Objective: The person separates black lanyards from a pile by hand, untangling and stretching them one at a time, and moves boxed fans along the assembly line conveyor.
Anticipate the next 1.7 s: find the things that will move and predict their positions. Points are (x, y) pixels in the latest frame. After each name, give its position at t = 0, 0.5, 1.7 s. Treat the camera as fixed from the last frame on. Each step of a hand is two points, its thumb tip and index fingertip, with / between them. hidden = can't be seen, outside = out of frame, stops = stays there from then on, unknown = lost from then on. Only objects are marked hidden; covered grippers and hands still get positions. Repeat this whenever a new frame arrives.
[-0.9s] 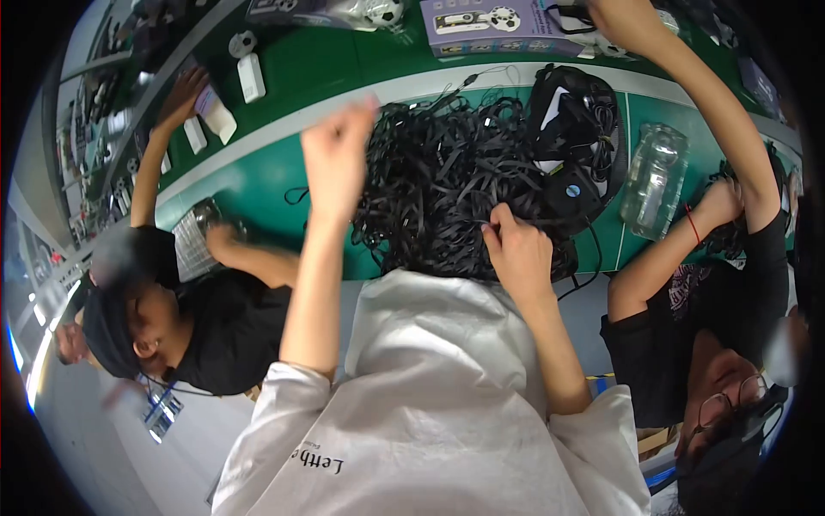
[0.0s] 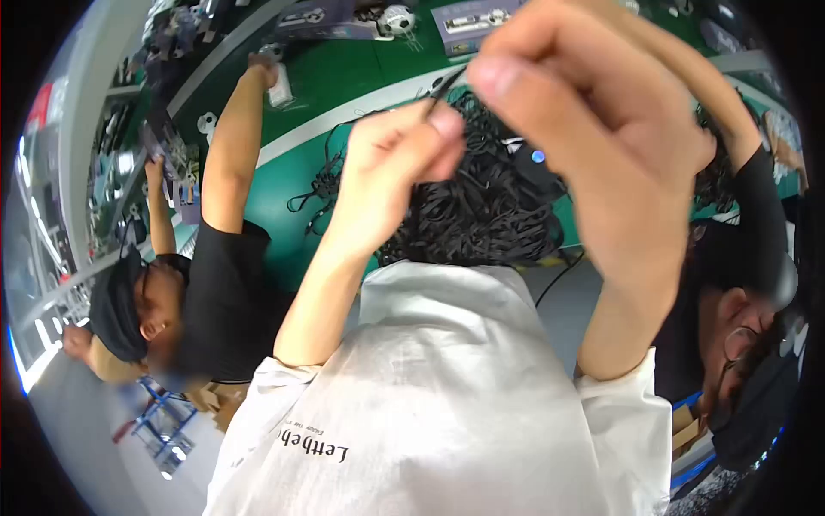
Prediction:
black lanyard: (445, 88) hidden (420, 186)
left hand: (439, 115)/(453, 163) (492, 228)/(438, 36) (354, 238)/(363, 216)

